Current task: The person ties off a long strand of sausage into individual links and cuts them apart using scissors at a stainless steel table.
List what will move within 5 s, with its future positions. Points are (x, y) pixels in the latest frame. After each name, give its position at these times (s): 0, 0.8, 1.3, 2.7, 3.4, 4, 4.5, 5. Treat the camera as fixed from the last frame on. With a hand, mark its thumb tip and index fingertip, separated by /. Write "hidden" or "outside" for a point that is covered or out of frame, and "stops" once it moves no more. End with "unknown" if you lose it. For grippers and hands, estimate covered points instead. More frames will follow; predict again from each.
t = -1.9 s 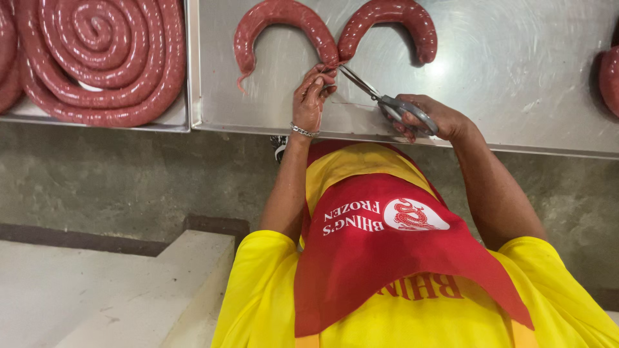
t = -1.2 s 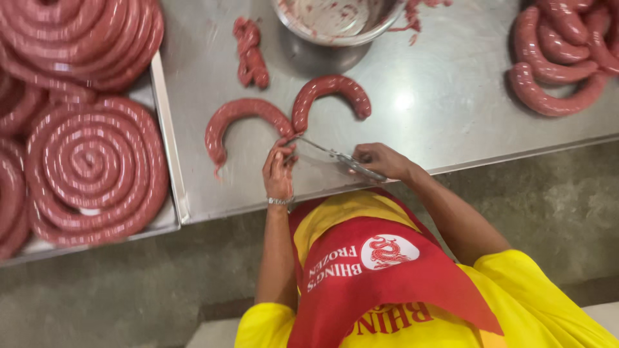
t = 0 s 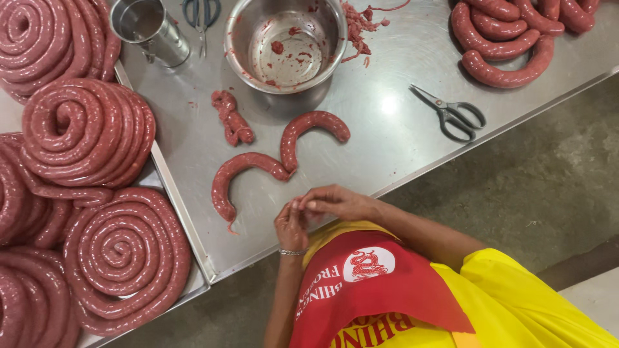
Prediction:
pair of curved sausage links: (289, 173) (289, 173) (289, 173) (296, 150) (282, 155) (287, 165) (295, 155) (304, 160)
thin white string: hidden hidden hidden hidden (378, 162) (360, 177) (377, 170) (399, 176)
left hand: (294, 202)/(301, 198) (313, 210)/(319, 207) (298, 212)/(305, 217) (248, 203)/(246, 206) (272, 216)/(259, 209) (281, 212)/(265, 207) (278, 211)/(262, 202) (302, 206)/(301, 194)
right hand: (311, 206)/(303, 211) (318, 218)/(318, 216) (326, 189)/(333, 191) (355, 115)/(343, 73) (268, 198)/(244, 195) (282, 222)/(275, 204) (287, 210)/(283, 205) (311, 205)/(312, 197)

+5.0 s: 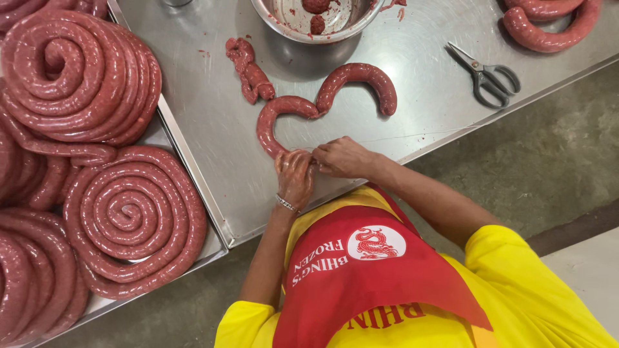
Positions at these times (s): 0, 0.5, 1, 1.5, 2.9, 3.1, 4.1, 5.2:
pair of curved sausage links: (320, 112) (296, 102) (288, 111) (270, 112) (276, 104) (273, 114) (266, 116) (313, 98)
thin white string: (416, 135) (425, 130) (403, 143) (376, 168) (382, 193) (385, 174) (380, 152) (436, 102)
left hand: (310, 166)/(309, 153) (316, 155)/(321, 157) (280, 160)/(288, 166) (235, 171)/(243, 169) (239, 179)/(246, 177) (242, 177)/(252, 177) (266, 165)/(226, 177) (286, 172)/(289, 176)
right hand: (320, 164)/(321, 156) (329, 134)/(330, 128) (286, 142)/(289, 139) (282, 192)/(278, 188) (450, 196)/(448, 193) (418, 157)/(431, 168) (391, 140)/(403, 118) (314, 115)/(298, 85)

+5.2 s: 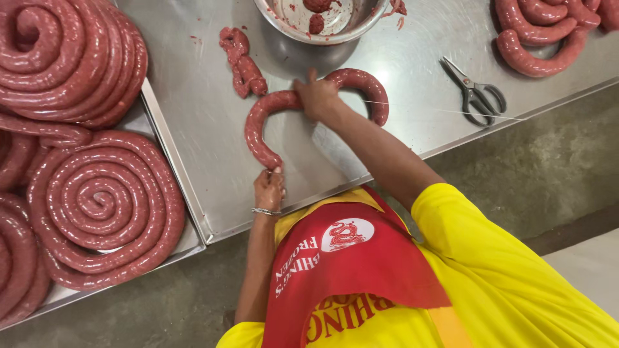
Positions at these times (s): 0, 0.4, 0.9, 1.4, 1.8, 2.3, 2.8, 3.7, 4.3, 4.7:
gray-handled scissors: (471, 89) (471, 89) (471, 89) (471, 89) (471, 89) (471, 89) (471, 89) (459, 92) (444, 86) (447, 98)
pair of curved sausage links: (311, 96) (283, 107) (307, 107) (305, 110) (310, 112) (308, 107) (295, 123) (299, 99) (303, 97) (312, 90)
thin white string: (430, 110) (402, 102) (403, 146) (408, 148) (400, 167) (408, 161) (393, 199) (330, 188) (295, 187) hidden
left hand: (279, 167)/(282, 172) (255, 173)/(265, 171) (252, 182)/(256, 184) (249, 176)/(256, 181) (253, 176)/(260, 179) (251, 173)/(258, 176) (251, 170)/(258, 175) (249, 175)/(257, 177) (255, 176)/(263, 179) (264, 174)/(273, 175)
right hand: (311, 113)/(298, 82) (273, 128)/(242, 101) (257, 179)/(224, 183) (454, 149)/(457, 133) (316, 167)/(315, 140) (508, 147)/(497, 152) (422, 202)/(428, 211) (463, 127)/(465, 114) (446, 97)/(460, 88) (452, 99)/(457, 94)

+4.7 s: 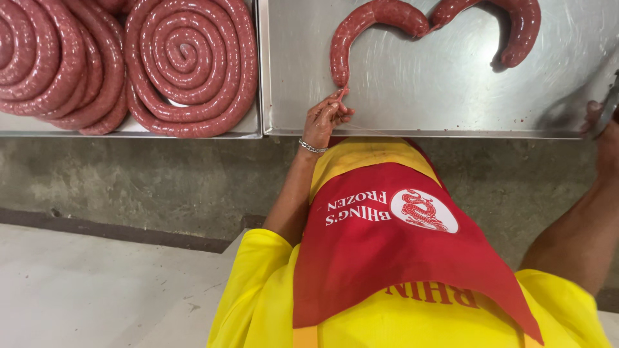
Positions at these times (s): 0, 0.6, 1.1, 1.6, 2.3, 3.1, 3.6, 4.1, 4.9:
gray-handled scissors: (609, 104) (377, 121) (354, 125) (548, 99) outside stops
pair of curved sausage links: (430, 27) (437, 29) (449, 35) (465, 49) (436, 46) outside outside outside hidden
left hand: (334, 103)/(342, 108) (337, 105)/(346, 107) (341, 112)/(347, 118) (346, 117)/(356, 111) (313, 115)/(311, 116) (289, 84)/(287, 88) (289, 78)/(286, 81) (317, 81)/(323, 86) (449, 63)/(456, 63)
right hand: (592, 109)/(600, 104) (412, 139)/(391, 140) (404, 136)/(387, 137) (505, 117)/(521, 121) (407, 75)/(417, 46) (487, 82)/(517, 72) outside outside outside

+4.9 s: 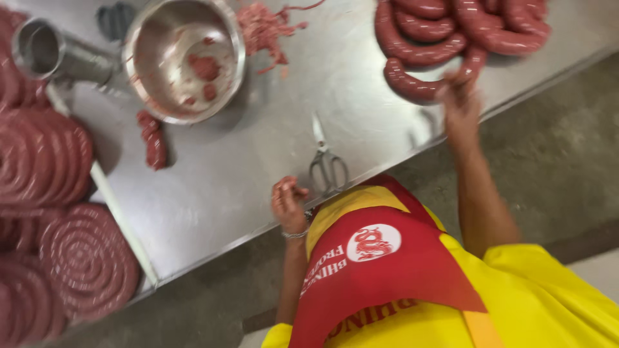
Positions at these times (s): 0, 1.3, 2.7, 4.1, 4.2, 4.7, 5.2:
left hand: (285, 185)/(291, 181) (350, 116)/(327, 97) (265, 196)/(268, 195) (258, 207)/(262, 204) (253, 214)/(257, 211) (215, 244)/(215, 232) (219, 242)/(227, 235)
right hand: (438, 93)/(442, 80) (450, 139)/(457, 141) (492, 53)/(512, 28) (248, 213)/(255, 208) (245, 218)/(254, 212) (218, 242)/(228, 237) (207, 260)/(212, 262)

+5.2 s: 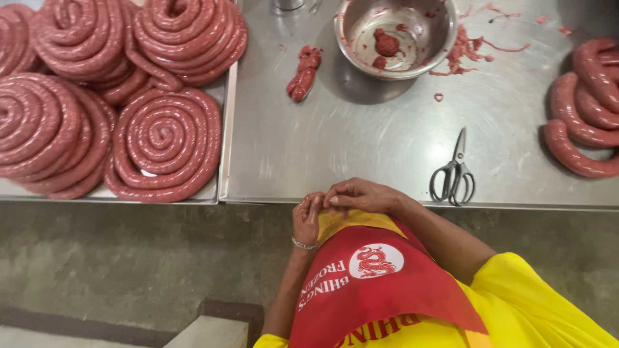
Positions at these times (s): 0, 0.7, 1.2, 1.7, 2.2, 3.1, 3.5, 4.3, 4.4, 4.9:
thin white string: hidden hidden hidden hidden hidden hidden hidden (350, 242) (351, 244) (401, 266)
flat spiral coil of sausage: (164, 135) (164, 135) (164, 135) (164, 135) (164, 135) (198, 199) (205, 198) (201, 199) (197, 200) (144, 199)
left hand: (318, 198)/(325, 196) (335, 198)/(340, 194) (327, 198)/(331, 198) (343, 217)/(342, 217) (246, 240)/(249, 237) (177, 240)/(164, 240) (172, 245)/(157, 234) (216, 220)/(193, 205) (249, 221)/(231, 200) (290, 240)/(274, 214)
right hand: (329, 203)/(325, 208) (339, 211)/(337, 208) (359, 184)/(357, 185) (333, 169)/(323, 160) (285, 208)/(293, 174) (247, 232)/(244, 199) (236, 232)/(235, 198) (397, 244)/(421, 225) (401, 246)/(426, 229) (462, 260)/(498, 259)

